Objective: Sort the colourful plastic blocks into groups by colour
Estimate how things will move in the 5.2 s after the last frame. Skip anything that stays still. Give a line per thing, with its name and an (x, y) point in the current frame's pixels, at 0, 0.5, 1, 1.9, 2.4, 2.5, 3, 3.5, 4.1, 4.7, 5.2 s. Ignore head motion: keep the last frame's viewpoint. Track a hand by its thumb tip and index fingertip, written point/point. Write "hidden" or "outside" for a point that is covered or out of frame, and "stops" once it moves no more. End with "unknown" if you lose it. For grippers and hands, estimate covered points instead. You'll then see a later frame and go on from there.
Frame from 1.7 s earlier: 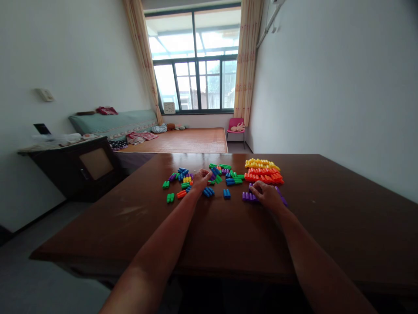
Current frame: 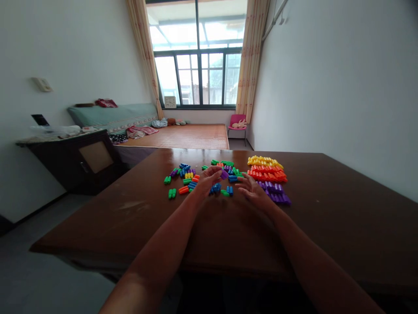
blue block: (244, 179) (232, 185) (222, 190) stops
purple block: (224, 174) (252, 184) (274, 189) hidden hidden hidden hidden hidden hidden hidden hidden
purple block: (174, 174) (174, 174) (174, 174) (179, 171) (181, 170) (182, 170) (222, 178) (238, 185) (280, 188) (279, 187) (276, 187)
green three-peg block: hidden hidden hidden hidden hidden hidden (210, 194) (211, 223) stops
left hand: (223, 173)/(222, 170) (237, 186)/(236, 183) (221, 175)/(221, 174) (179, 175)/(181, 171) (182, 173)/(184, 168) (184, 174)/(184, 168) (221, 178)/(224, 170) (235, 188)/(234, 182) (229, 185)/(229, 183) stops
right hand: (239, 188)/(238, 174) (256, 185)/(256, 182) (272, 191)/(276, 193) (268, 181)/(268, 183) (262, 182)/(262, 184) (262, 183)/(262, 184) (249, 186)/(247, 183) (239, 191)/(239, 183) (283, 188)/(285, 194) (282, 190)/(280, 188) (278, 188)/(279, 188)

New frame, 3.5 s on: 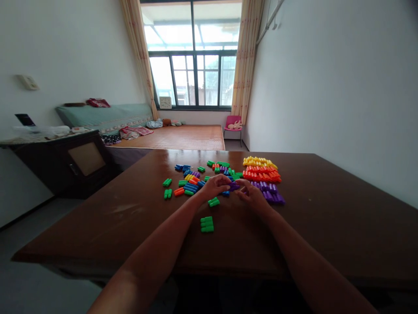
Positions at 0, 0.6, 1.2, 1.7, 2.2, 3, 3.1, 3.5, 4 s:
green two-peg block: (214, 202) (214, 202) (214, 202) (214, 202) (214, 202) (212, 200) (209, 197) (199, 188) (199, 188)
purple block: (234, 186) (275, 188) (273, 188) (271, 188) (274, 188) hidden hidden hidden hidden
left hand: (231, 189)/(230, 183) (224, 186)/(225, 184) (222, 185)/(222, 182) (222, 188)/(223, 185) (221, 187)/(222, 185) (219, 225)/(228, 216) (210, 206)/(218, 203) (197, 176)/(199, 172) (197, 179)/(197, 175)
right hand: (235, 192)/(235, 184) (277, 188)/(279, 193) (276, 190)/(274, 188) (273, 188)/(273, 188) (285, 192)/(285, 194) (277, 183)/(276, 181) (275, 183)/(273, 182) (272, 182)/(270, 180) (268, 183)/(264, 181)

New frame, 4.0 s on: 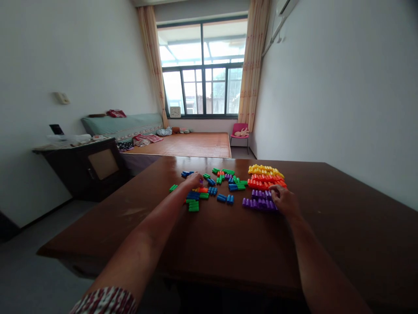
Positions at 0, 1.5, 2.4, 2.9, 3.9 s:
yellow three-peg block: hidden (248, 194) (239, 194) stops
purple block: hidden (225, 192) (231, 194) (273, 195) hidden
left hand: (202, 186)/(203, 182) (232, 194)/(233, 188) (233, 194)/(232, 187) (229, 188)/(229, 186) (236, 207)/(236, 209)
right hand: (273, 192)/(270, 190) (247, 193)/(246, 190) (240, 201)/(238, 188) (267, 195)/(266, 189) (280, 188)/(274, 183)

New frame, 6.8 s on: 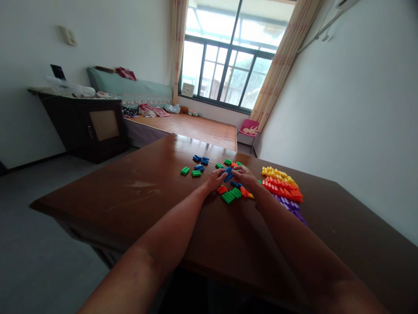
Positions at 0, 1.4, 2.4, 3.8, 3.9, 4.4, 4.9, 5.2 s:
green three-peg block: (228, 197) (228, 197) (228, 197) (232, 202) (229, 199) (216, 188) stops
blue block: (229, 173) (316, 201) stops
blue block: hidden (232, 173) (322, 183) hidden hidden hidden hidden hidden
blue block: (199, 167) (199, 167) (199, 167) (199, 167) (199, 167) (199, 167) (210, 167) (212, 168)
left hand: (226, 173)/(227, 173) (228, 177)/(228, 170) (229, 172)/(227, 170) (242, 199)/(245, 188) (241, 203)/(245, 190) (196, 161)/(195, 159) (208, 166)/(207, 162) (214, 172)/(215, 166)
right hand: (229, 171)/(233, 171) (308, 199)/(317, 201) (318, 184)/(317, 182) (329, 197)/(328, 191) (328, 197)/(325, 190) (325, 197)/(322, 192) (323, 197)/(319, 192) (323, 196)/(318, 191)

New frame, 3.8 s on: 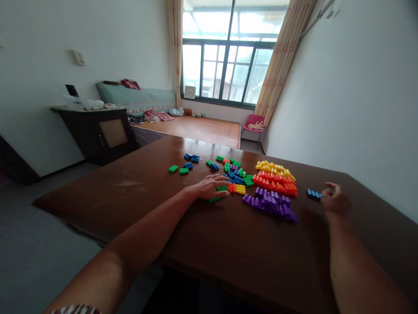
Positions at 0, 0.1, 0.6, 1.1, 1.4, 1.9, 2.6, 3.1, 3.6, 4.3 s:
green three-peg block: (214, 198) (212, 196) (205, 185) stops
blue block: (187, 166) (187, 166) (187, 166) (199, 165) (201, 166) (233, 162) (324, 189) (305, 190) stops
left hand: (225, 195)/(231, 184) (225, 199)/(231, 186) (183, 160)/(183, 158) (196, 164)/(197, 160) (203, 169)/(205, 164) (232, 168)/(230, 160) (226, 170)/(227, 165) (224, 171)/(227, 169) (204, 158)/(207, 154) (201, 157)/(197, 154)
right hand: (329, 190)/(328, 184) (327, 190)/(325, 183) (324, 191)/(321, 185) (323, 191)/(319, 185) (321, 190)/(317, 184) (284, 170)/(281, 167) (316, 188)/(326, 185) (305, 192)/(307, 186) (308, 193)/(302, 188) (316, 189)/(310, 181)

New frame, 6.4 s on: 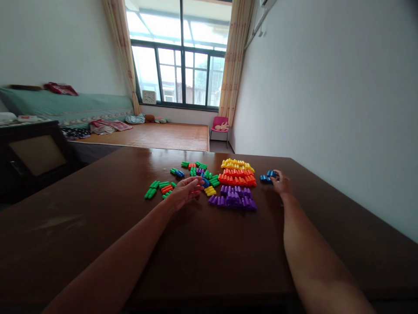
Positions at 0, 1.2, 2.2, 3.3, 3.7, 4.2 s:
blue block: hidden (205, 188) (265, 179) (263, 180) (264, 178) hidden
left hand: (200, 181)/(202, 179) (201, 189)/(210, 182) (197, 182)/(202, 182) (186, 188)/(196, 184) (186, 187)/(186, 183) (185, 189)/(186, 184)
right hand: (271, 176)/(274, 171) (262, 172)/(260, 166) (267, 185)/(269, 182) (263, 177)/(264, 176) (260, 177)/(260, 177) (257, 174)/(257, 173)

